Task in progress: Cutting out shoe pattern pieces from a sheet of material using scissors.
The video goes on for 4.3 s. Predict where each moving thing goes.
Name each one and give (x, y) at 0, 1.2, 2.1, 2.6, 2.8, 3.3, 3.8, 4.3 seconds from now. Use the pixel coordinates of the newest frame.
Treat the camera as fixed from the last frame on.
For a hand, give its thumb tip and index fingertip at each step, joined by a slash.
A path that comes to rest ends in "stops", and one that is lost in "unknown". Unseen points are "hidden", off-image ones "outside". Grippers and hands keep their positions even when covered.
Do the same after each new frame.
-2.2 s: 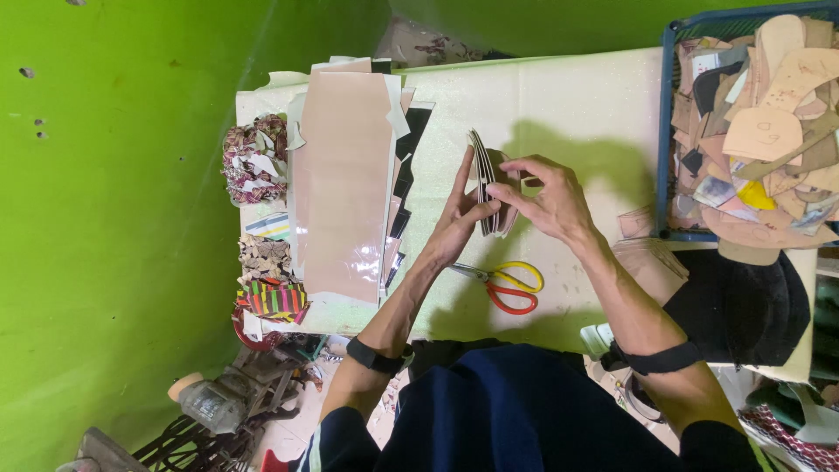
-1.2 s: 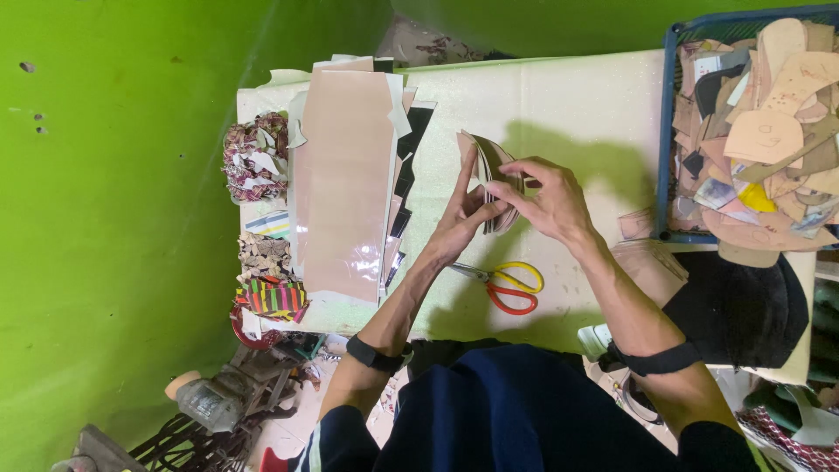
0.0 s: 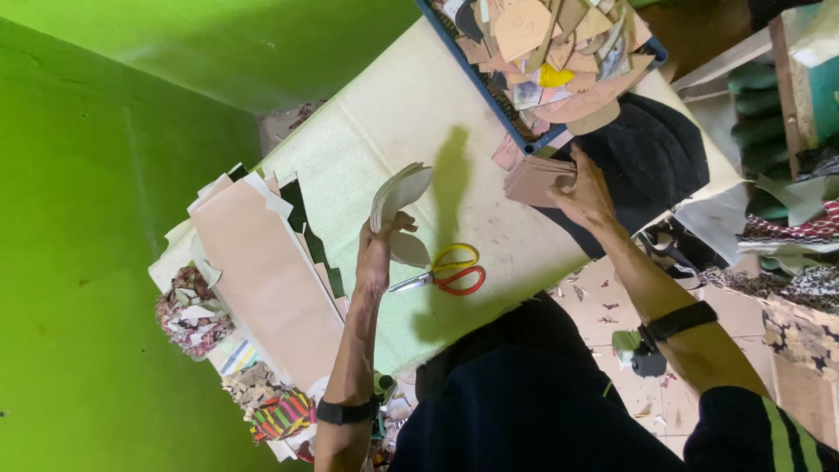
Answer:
stack of curved tan cut pieces: (397, 203) (486, 254) (530, 148) (513, 157) (527, 159) (515, 167) (550, 227) (550, 227)
stack of tan shoe pattern pieces: (537, 181) (550, 275) (576, 152) (552, 158) (560, 146) (544, 173) (596, 224) (596, 224)
scissors with red and yellow handles: (439, 274) (439, 274) (439, 274) (439, 274) (439, 274) (439, 274) (439, 274) (443, 306)
left hand: (395, 227)/(403, 217) (448, 258)/(435, 223) (527, 160)/(532, 132) (506, 150)/(487, 147) (508, 145)/(535, 141) (497, 165)/(513, 166) (389, 285)/(386, 274) (300, 360)/(280, 361)
right hand: (550, 188)/(575, 145) (554, 271)/(547, 245) (588, 138)/(594, 127) (574, 134)/(572, 129) (543, 172)/(549, 147) (556, 173)/(558, 138) (481, 282)/(477, 271) (463, 325)/(450, 296)

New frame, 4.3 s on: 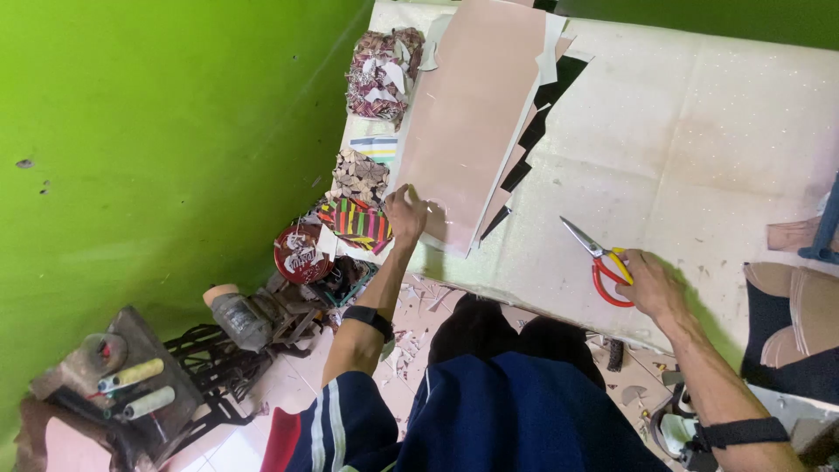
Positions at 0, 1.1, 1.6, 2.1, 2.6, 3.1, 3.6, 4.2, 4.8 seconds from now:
scissors with red and yellow handles: (602, 260) (516, 199) (490, 179) (614, 34) (511, 310) (715, 358) (665, 280) (654, 317) (601, 361)
long glossy beige sheet: (469, 125) (484, 118) (481, 103) (535, 52) (508, 191) (597, 230) (644, 233) (629, 234) (616, 233)
left hand: (421, 198)/(404, 184) (444, 170)/(447, 161) (414, 154)/(441, 169) (435, 187)/(413, 164) (459, 198)/(502, 205) (558, 271)/(556, 231) (515, 274)/(523, 259) (602, 315)/(592, 282) (609, 311)/(600, 274)
right hand: (617, 289)/(624, 257) (498, 251)/(524, 215) (489, 204)/(494, 184) (600, 49)/(630, 35) (546, 325)/(537, 300) (701, 370)/(719, 366) (635, 301)/(653, 300) (633, 327)/(638, 323) (605, 361)/(588, 376)

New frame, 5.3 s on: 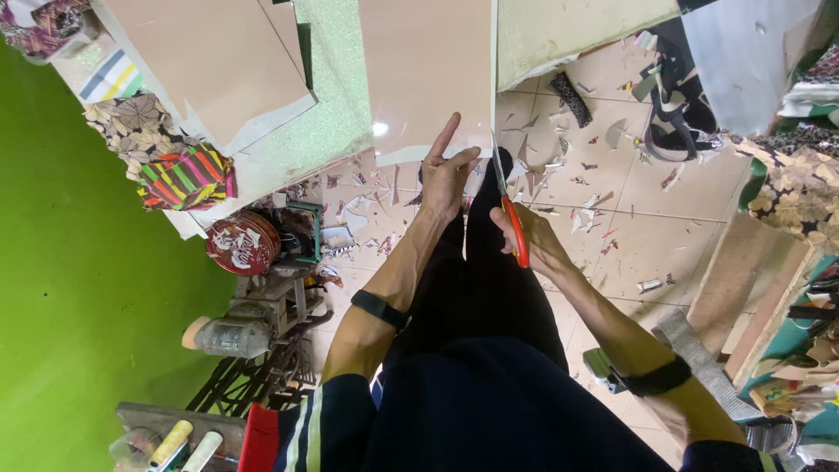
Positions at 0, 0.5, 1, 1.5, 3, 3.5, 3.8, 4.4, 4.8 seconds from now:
scissors with red and yellow handles: (507, 202) (528, 175) (517, 93) (527, 102) (511, 210) (504, 203) (505, 205) (499, 193) (500, 195)
long glossy beige sheet: (429, 55) (428, 54) (443, 52) (449, 51) (437, 54) (441, 54) (440, 53) (443, 61) (444, 64)
left hand: (474, 156)/(457, 116) (470, 141)/(457, 121) (475, 164)/(463, 120) (475, 171)/(468, 127) (475, 155)/(452, 105) (481, 161)/(459, 110) (481, 165)/(459, 114) (476, 160)/(456, 128) (475, 165)/(455, 133)
right hand: (496, 207)/(504, 229) (509, 183)/(512, 196) (479, 131)/(507, 116) (490, 146)/(511, 124) (494, 225)/(499, 218) (483, 219)/(502, 225) (487, 220)/(504, 234) (482, 199)/(501, 228) (484, 203)/(504, 235)

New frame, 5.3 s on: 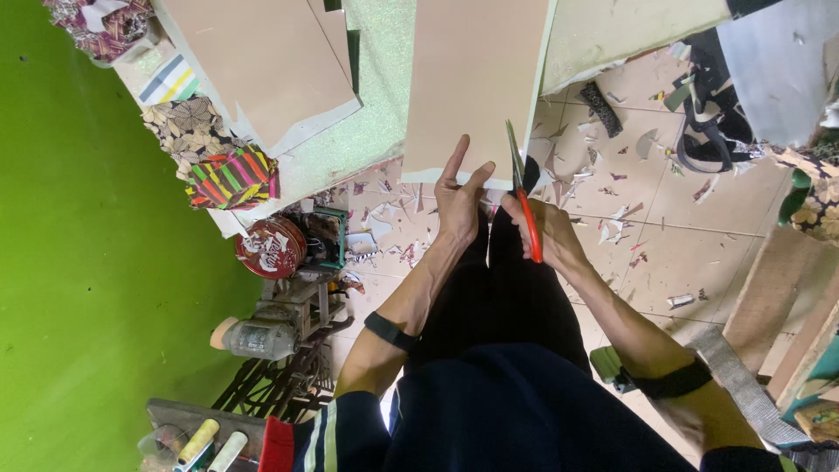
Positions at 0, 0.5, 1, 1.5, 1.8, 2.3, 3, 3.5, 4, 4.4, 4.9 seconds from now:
scissors with red and yellow handles: (522, 191) (519, 189) (513, 202) (505, 185) (502, 187) (504, 193) (471, 191) (463, 184) (459, 184) (463, 181) (459, 189)
long glossy beige sheet: (478, 63) (484, 66) (482, 72) (500, 75) (497, 76) (503, 71) (510, 53) (509, 46) (504, 41) (517, 38) (511, 53)
left hand: (491, 168)/(469, 134) (488, 177)/(467, 143) (466, 174)/(444, 148) (472, 183)/(451, 148) (466, 188)/(441, 152) (453, 193)/(429, 154) (424, 187)/(399, 152) (417, 186)/(388, 151) (406, 188)/(377, 151) (401, 188)/(375, 149) (384, 186)/(364, 153)
right hand: (508, 197)/(517, 229) (507, 193)/(519, 227) (502, 206)/(513, 239) (491, 187)/(493, 217) (491, 191)/(503, 227) (490, 196)/(516, 233) (473, 187)/(462, 221) (455, 183)/(449, 213) (449, 185)/(463, 219) (452, 188)/(475, 218) (456, 187)/(463, 223)

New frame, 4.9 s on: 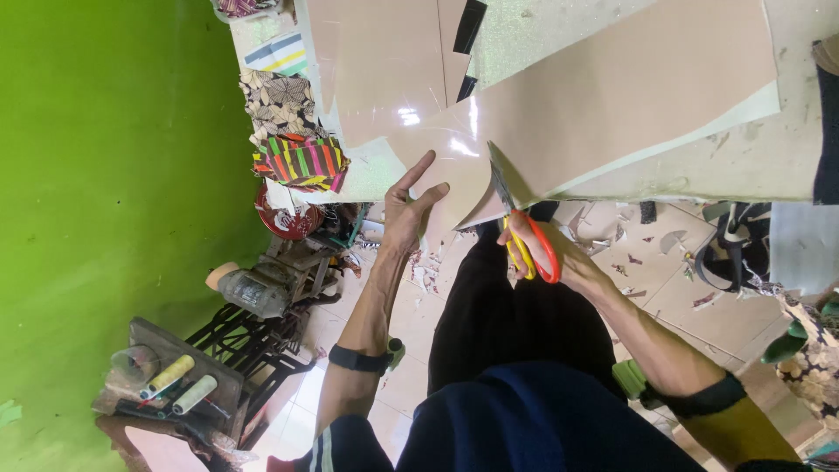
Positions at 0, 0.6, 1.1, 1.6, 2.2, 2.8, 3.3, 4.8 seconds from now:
scissors with red and yellow handles: (514, 214) (510, 197) (513, 201) (520, 203) (535, 210) (520, 202) (533, 206) (519, 212)
long glossy beige sheet: (603, 102) (606, 103) (605, 101) (589, 98) (588, 108) (590, 119) (600, 118) (586, 104)
left hand: (443, 191)/(432, 154) (449, 196)/(435, 158) (445, 196)/(429, 155) (433, 194)/(420, 148) (431, 203)/(418, 150) (439, 217)/(430, 157) (434, 219)/(428, 160) (429, 232)/(426, 174)
right hand: (514, 212)/(506, 245) (498, 203)/(497, 221) (501, 213)/(516, 228) (509, 227)/(520, 217) (522, 243)/(553, 240) (505, 231)/(520, 223) (520, 243)/(543, 237) (510, 249)/(524, 230)

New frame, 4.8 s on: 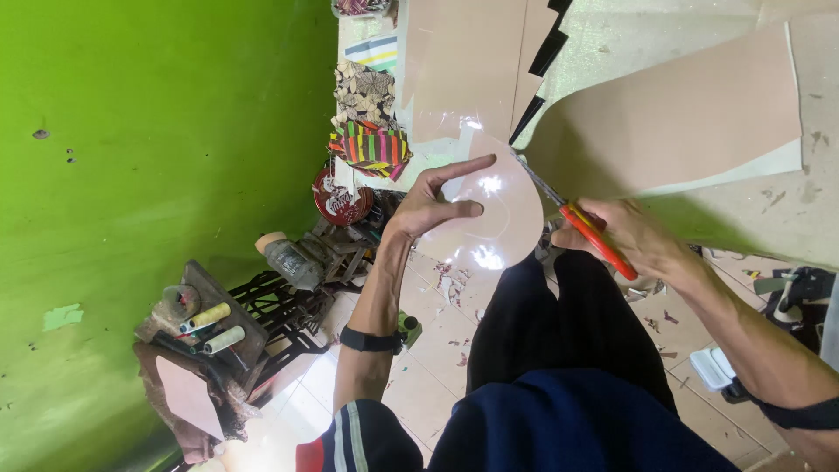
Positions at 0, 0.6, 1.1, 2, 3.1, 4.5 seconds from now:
scissors with red and yellow handles: (570, 212) (543, 205) (558, 186) (827, 75) outside outside
long glossy beige sheet: (662, 125) (662, 125) (662, 125) (617, 126) (640, 126) (653, 122)
rounded glossy beige cutout: (488, 203) (478, 222) (508, 222) hidden hidden hidden
left hand: (480, 214)/(488, 159) (470, 230)/(481, 177) (483, 225)/(493, 180) (496, 198)/(484, 188) (484, 216)/(475, 191) (488, 232)/(492, 197)
right hand: (555, 246)/(570, 232) (531, 236)/(552, 233) (529, 233)/(550, 216) (784, 110)/(830, 95) (838, 102)/outside outside

